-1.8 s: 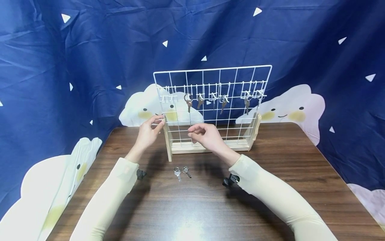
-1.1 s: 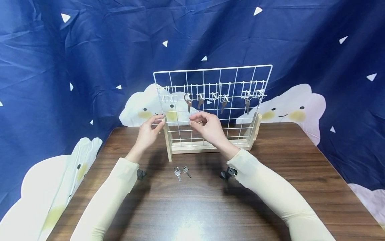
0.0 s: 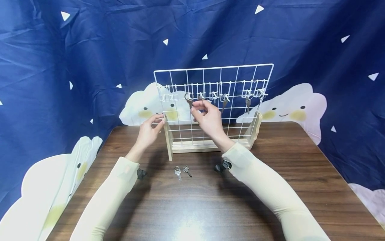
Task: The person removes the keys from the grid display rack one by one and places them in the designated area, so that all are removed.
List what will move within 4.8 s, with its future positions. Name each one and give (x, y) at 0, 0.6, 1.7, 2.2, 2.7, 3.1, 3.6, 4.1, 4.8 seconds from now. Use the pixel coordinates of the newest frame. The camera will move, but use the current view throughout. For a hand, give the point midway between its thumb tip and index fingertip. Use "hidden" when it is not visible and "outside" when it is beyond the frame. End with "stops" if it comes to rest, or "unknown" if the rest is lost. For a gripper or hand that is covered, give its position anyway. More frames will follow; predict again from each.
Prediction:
silver key with ring: (190, 102) (190, 104) (189, 105) (190, 108) (191, 110) (192, 110) (191, 118) (192, 128) (193, 142)
right hand: (196, 107) (194, 105) (194, 105) (196, 107) (197, 109) (198, 110) (198, 117) (198, 126) (200, 141)

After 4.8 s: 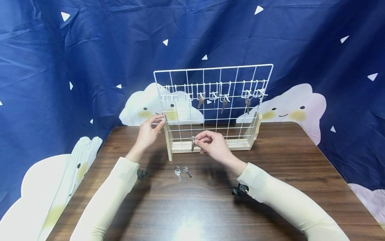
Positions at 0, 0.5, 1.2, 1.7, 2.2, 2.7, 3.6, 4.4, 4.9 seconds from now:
silver key with ring: (193, 143) (194, 151) (195, 160) (195, 167) (196, 170) stops
right hand: (199, 141) (199, 149) (200, 158) (201, 165) (202, 168) (203, 169) (204, 168) (204, 160) (205, 145)

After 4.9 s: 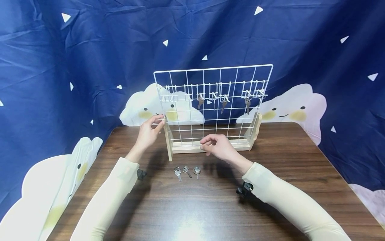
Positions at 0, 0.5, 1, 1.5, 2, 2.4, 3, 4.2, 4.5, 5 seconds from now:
right hand: (205, 146) (205, 133) (205, 126) (205, 118) (205, 112) (207, 108) (205, 104) (205, 104) (206, 106) (209, 107)

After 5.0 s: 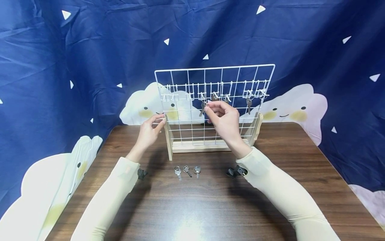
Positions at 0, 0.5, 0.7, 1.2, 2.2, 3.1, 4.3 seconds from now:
silver key with ring: (203, 108) (203, 113) (203, 118) (204, 130) (207, 149) (207, 164) (207, 171)
right hand: (210, 107) (210, 111) (209, 116) (210, 128) (213, 148) (212, 162) (213, 168)

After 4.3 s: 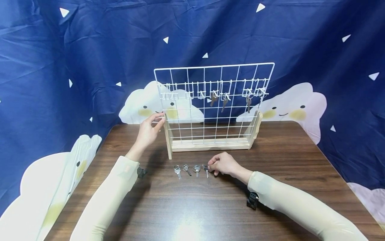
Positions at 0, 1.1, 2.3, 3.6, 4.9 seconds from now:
right hand: (212, 167) (216, 157) (220, 133) (221, 107) (218, 100)

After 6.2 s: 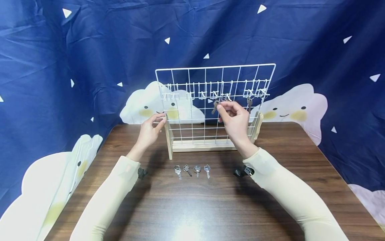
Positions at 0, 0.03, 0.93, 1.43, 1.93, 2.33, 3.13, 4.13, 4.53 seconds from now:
silver key with ring: (215, 106) (215, 106) (218, 117) (217, 127) (216, 139) (215, 147) (214, 160) (215, 170) (215, 171)
right hand: (223, 105) (223, 105) (226, 115) (225, 125) (222, 137) (221, 144) (221, 157) (222, 167) (222, 167)

